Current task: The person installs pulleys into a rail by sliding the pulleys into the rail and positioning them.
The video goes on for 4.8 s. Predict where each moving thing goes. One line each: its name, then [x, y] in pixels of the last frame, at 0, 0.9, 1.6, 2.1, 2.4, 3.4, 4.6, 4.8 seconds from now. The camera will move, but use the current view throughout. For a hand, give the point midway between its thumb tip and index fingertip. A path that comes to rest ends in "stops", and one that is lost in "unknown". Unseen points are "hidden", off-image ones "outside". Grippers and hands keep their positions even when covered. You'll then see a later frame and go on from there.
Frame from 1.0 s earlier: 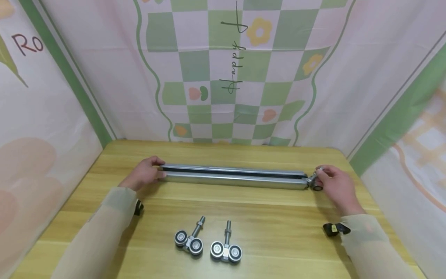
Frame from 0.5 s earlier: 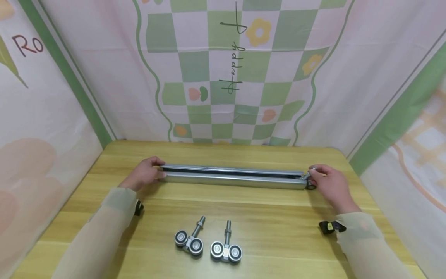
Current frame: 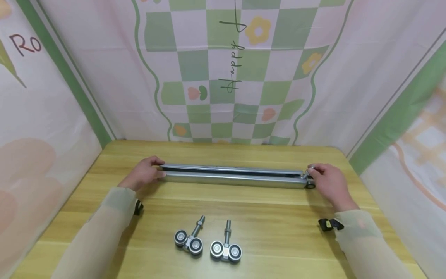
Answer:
metal four-wheel pulley with bolt: [305, 178] [299, 176] [290, 175] [285, 174] [278, 174] [255, 173] [236, 172] [231, 171]
right hand: [318, 167] [311, 167] [302, 167] [298, 166] [291, 166] [266, 165] [245, 167] [241, 166]

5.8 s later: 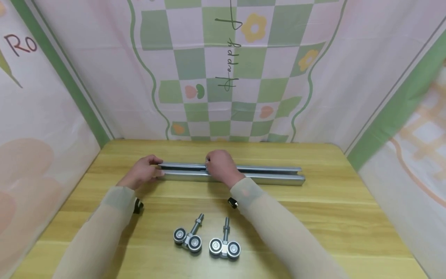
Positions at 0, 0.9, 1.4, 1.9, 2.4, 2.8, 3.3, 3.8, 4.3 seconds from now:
metal four-wheel pulley with bolt: [208, 168] hidden hidden hidden hidden hidden [164, 167] stops
right hand: [217, 165] [193, 163] [188, 164] [184, 164] [181, 164] [179, 164] [177, 164] stops

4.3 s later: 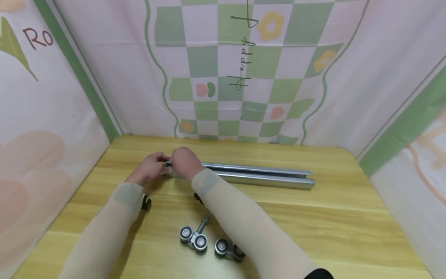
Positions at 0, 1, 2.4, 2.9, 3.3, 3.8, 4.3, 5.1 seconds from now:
metal four-wheel pulley with bolt: [229, 249] [229, 249] [229, 249] [229, 249] [231, 247] [231, 248] [238, 251] [240, 252]
right hand: [183, 163] [236, 194] [243, 224] [243, 232] [240, 233] [239, 232] [245, 236] [244, 233]

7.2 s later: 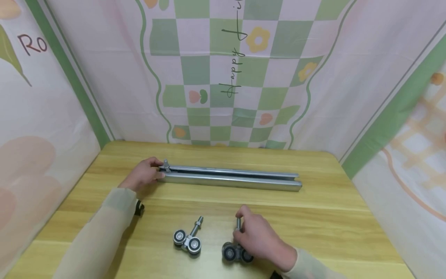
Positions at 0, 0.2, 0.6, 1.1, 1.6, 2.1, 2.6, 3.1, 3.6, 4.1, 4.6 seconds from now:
metal four-wheel pulley with bolt: [237, 248] [238, 245] [246, 235] [254, 232] [256, 231] [257, 232] stops
right hand: [245, 224] [247, 222] [257, 215] [266, 214] [268, 215] [270, 219] [270, 227] [270, 230] [268, 228] stops

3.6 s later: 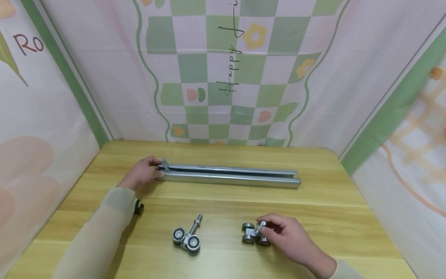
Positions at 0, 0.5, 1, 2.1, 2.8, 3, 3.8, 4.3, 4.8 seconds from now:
metal four-wheel pulley with bolt: [256, 232] [256, 232] [256, 232] [280, 214] [304, 199] [310, 198] [319, 187] [318, 185] [318, 183]
right hand: [267, 225] [267, 224] [269, 223] [296, 200] [324, 185] [330, 183] [338, 175] [334, 172] [334, 170]

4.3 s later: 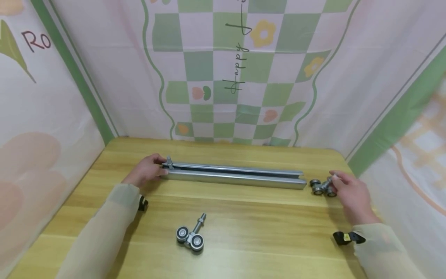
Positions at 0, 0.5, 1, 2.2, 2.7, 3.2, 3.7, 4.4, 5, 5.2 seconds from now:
metal four-wheel pulley with bolt: [324, 187] [324, 184] [317, 182] [305, 177] [304, 177] [302, 177] [294, 174] [276, 173] [262, 172] [257, 172]
right hand: [341, 174] [341, 171] [333, 170] [318, 168] [318, 167] [316, 168] [307, 166] [288, 165] [272, 164] [267, 164]

